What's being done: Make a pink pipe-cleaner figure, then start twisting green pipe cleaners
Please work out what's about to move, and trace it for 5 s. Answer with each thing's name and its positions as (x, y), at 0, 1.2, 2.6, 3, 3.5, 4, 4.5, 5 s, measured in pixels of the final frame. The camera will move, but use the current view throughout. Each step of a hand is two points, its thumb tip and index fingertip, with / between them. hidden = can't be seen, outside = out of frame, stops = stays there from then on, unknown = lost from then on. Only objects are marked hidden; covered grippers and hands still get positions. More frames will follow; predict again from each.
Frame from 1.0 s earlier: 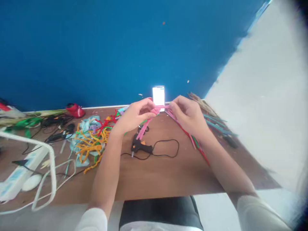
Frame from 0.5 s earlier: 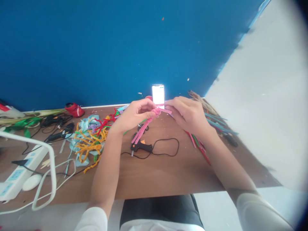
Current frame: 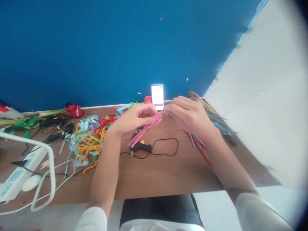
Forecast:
pink pipe-cleaner figure: (157, 117) (155, 115) (163, 103) (162, 101) (162, 100) (160, 100) (163, 102) (164, 118)
left hand: (160, 122)/(158, 119) (159, 115)/(157, 113) (164, 111)/(160, 104) (163, 105)/(164, 102) (159, 106)/(163, 95) (159, 104)/(164, 99) (163, 105)/(166, 101) (164, 118)/(167, 118)
right hand: (171, 109)/(165, 113) (167, 110)/(156, 109) (168, 106)/(171, 114) (169, 105)/(170, 113) (170, 106)/(165, 105) (171, 105)/(164, 106) (175, 106)/(163, 106) (170, 116)/(171, 117)

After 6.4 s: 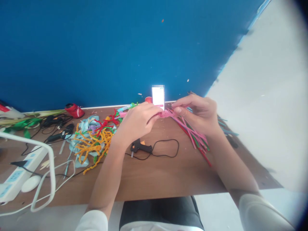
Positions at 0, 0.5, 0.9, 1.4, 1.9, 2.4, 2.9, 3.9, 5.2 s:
pink pipe-cleaner figure: (165, 114) (165, 107) (165, 108) (167, 110) (168, 106) (165, 106) stops
left hand: (158, 115)/(164, 114) (169, 114)/(166, 109) (170, 110)/(160, 113) (169, 114)/(163, 117) (171, 112)/(168, 100) (167, 110)/(166, 104) (166, 111)/(162, 105) (169, 113)/(165, 110) (169, 112)/(156, 114)
right hand: (173, 111)/(171, 109) (175, 107)/(175, 103) (175, 110)/(175, 103) (177, 112)/(178, 102) (185, 102)/(188, 95) (180, 108)/(181, 103) (169, 118)/(167, 113) (174, 117)/(165, 115) (171, 115)/(165, 112)

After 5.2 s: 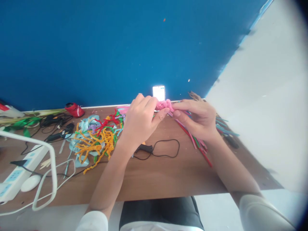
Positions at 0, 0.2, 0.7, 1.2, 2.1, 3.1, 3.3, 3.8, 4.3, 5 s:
pink pipe-cleaner figure: (165, 105) (165, 105) (165, 107) (164, 109) (165, 114) (158, 102) (157, 101) (160, 104) (155, 100) (161, 103)
left hand: (170, 112)/(157, 113) (168, 110)/(157, 115) (172, 112)/(157, 116) (172, 112)/(155, 118) (165, 118)/(159, 121) (162, 103)/(157, 115) (160, 102)/(154, 113) (161, 106)/(157, 117) (157, 97)/(155, 114) (164, 105)/(157, 118)
right hand: (173, 115)/(166, 111) (174, 114)/(167, 107) (174, 115)/(166, 113) (173, 117)/(166, 115) (177, 110)/(173, 108) (178, 112)/(172, 117) (178, 114)/(174, 121) (181, 106)/(183, 117) (169, 112)/(169, 105) (172, 106)/(173, 112)

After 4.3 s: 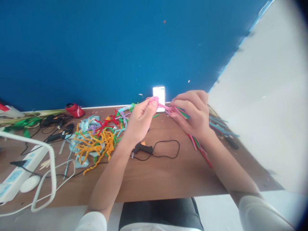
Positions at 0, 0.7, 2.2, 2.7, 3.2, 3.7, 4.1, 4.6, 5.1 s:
pink pipe-cleaner figure: (155, 101) (162, 105) (165, 112) (166, 114) (171, 123) (171, 126) (169, 123) (173, 126) (173, 130)
left hand: (158, 99)/(155, 115) (165, 106)/(157, 119) (171, 116)/(164, 112) (165, 119)/(164, 113) (171, 124)/(170, 122) (170, 127)/(164, 127) (167, 123)/(162, 123) (173, 124)/(170, 124) (173, 130)/(170, 132)
right hand: (169, 113)/(169, 106) (172, 107)/(173, 113) (177, 110)/(179, 114) (180, 111)/(179, 115) (178, 115)/(175, 120) (179, 119)/(176, 126) (179, 118)/(173, 123) (175, 122)/(173, 128) (178, 122)/(176, 128)

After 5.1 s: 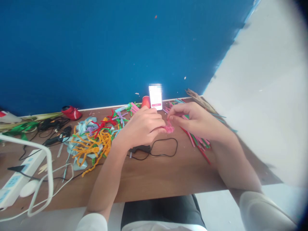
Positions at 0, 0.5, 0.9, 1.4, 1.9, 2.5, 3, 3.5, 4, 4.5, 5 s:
pink pipe-cleaner figure: (168, 128) (162, 121) (162, 111) (165, 114) (164, 127) (155, 113) (155, 112) (158, 110) (159, 119) (160, 133) (158, 138)
left hand: (168, 128)/(166, 131) (163, 122)/(159, 125) (162, 112)/(160, 114) (166, 116)/(166, 117) (166, 129)/(161, 133) (154, 114)/(150, 120) (151, 114)/(150, 116) (155, 111)/(156, 115) (160, 122)/(157, 126) (161, 133)/(155, 141) (160, 137)/(153, 150)
right hand: (172, 120)/(170, 126) (171, 120)/(168, 125) (174, 115)/(170, 120) (168, 114)/(172, 117) (167, 119)/(165, 122) (166, 118)/(167, 117) (161, 118)/(166, 118) (162, 119)/(171, 115) (161, 123)/(158, 111) (164, 133)/(158, 130) (163, 145)/(159, 129)

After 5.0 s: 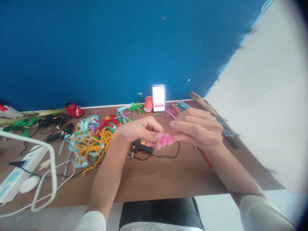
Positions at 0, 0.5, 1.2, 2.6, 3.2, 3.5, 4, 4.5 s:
pink pipe-cleaner figure: (164, 139) (164, 131) (165, 131) (168, 124) (173, 117) (174, 119) (176, 122) (173, 121)
left hand: (167, 139)/(158, 150) (166, 131)/(157, 142) (163, 132)/(159, 142) (169, 126)/(165, 129) (174, 122)/(170, 133) (174, 118)/(166, 133) (177, 124)/(169, 135) (175, 124)/(169, 130)
right hand: (169, 147)/(166, 130) (164, 139)/(163, 121) (165, 136)/(166, 128) (167, 129)/(169, 125) (172, 124)/(171, 116) (174, 125)/(172, 120) (174, 129)/(171, 121) (172, 127)/(171, 122)

